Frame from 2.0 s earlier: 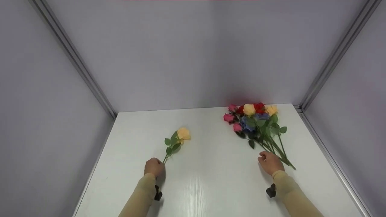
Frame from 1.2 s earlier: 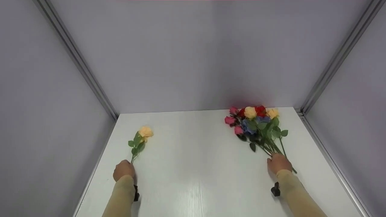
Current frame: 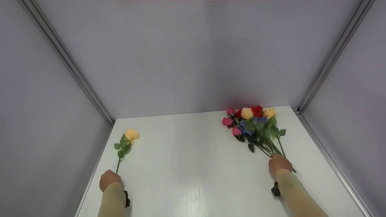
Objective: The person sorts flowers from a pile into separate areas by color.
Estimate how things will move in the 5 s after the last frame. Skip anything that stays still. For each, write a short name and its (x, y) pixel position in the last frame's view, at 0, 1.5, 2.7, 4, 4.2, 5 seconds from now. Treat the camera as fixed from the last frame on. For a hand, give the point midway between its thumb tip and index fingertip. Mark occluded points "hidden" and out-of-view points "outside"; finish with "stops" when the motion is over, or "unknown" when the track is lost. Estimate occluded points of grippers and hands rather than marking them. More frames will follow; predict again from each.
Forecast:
pink rose with dark leaves: (249, 141) (244, 146) (230, 150) (214, 155) (206, 152) (164, 137)
left hand: (112, 177) (112, 184) (193, 167) (206, 181) (198, 178) (161, 164)
right hand: (270, 159) (265, 160) (229, 167) (217, 173) (229, 172) (276, 162)

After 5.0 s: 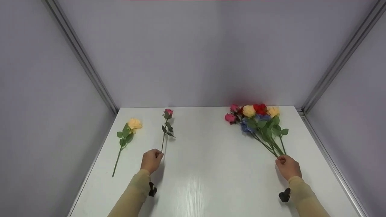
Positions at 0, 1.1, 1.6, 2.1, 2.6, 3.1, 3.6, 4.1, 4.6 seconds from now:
pink rose with dark leaves: (166, 128) (155, 132) stops
yellow rose: (257, 124) (257, 124) (257, 124) (258, 124) (260, 122) (261, 121) (261, 120) (260, 118) (244, 124)
left hand: (161, 155) (149, 157) (149, 157) (149, 157) (149, 157) (149, 157) (149, 157) (148, 156) (168, 148)
right hand: (276, 160) (279, 160) (278, 161) (277, 159) (273, 157) (271, 155) (267, 152) (264, 150) (251, 148)

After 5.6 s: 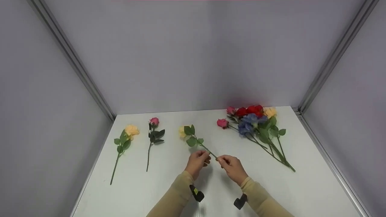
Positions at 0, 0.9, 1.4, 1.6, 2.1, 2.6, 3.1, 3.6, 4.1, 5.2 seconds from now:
yellow rose: (197, 141) (195, 139) (187, 136) (182, 133) (151, 125) (122, 131) (119, 144) stops
left hand: (209, 153) (205, 158) (190, 157) (180, 157) (146, 150) (118, 156) (114, 166) (113, 165) (113, 168) (113, 168)
right hand: (217, 160) (213, 167) (232, 165) (240, 164) (253, 164) (257, 165) (257, 165) (263, 163) (276, 156) (275, 153)

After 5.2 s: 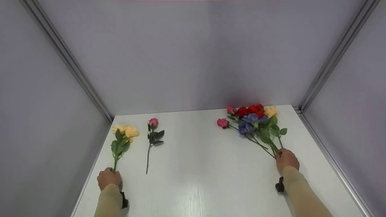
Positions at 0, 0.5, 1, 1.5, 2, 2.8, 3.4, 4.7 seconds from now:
blue iris: (255, 121) (256, 121) (257, 122) (253, 123) (237, 119) (210, 123) (194, 127) (183, 133)
left hand: (112, 171) (112, 171) (118, 161) (146, 149) (190, 158) (210, 165) (193, 164) (183, 165)
right hand: (276, 154) (276, 152) (271, 149) (254, 146) (238, 147) (208, 153) (208, 159) (267, 151)

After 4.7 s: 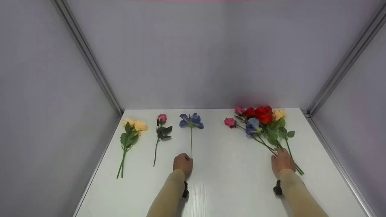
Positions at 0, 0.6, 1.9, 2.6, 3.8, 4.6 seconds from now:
pink rose with bare stem: (239, 127) (239, 127) (242, 127) (241, 128) (218, 140) (203, 132)
left hand: (190, 161) (190, 160) (190, 161) (189, 159) (219, 158) (205, 156)
right hand: (273, 152) (271, 151) (269, 154) (257, 154) (218, 163) (225, 165)

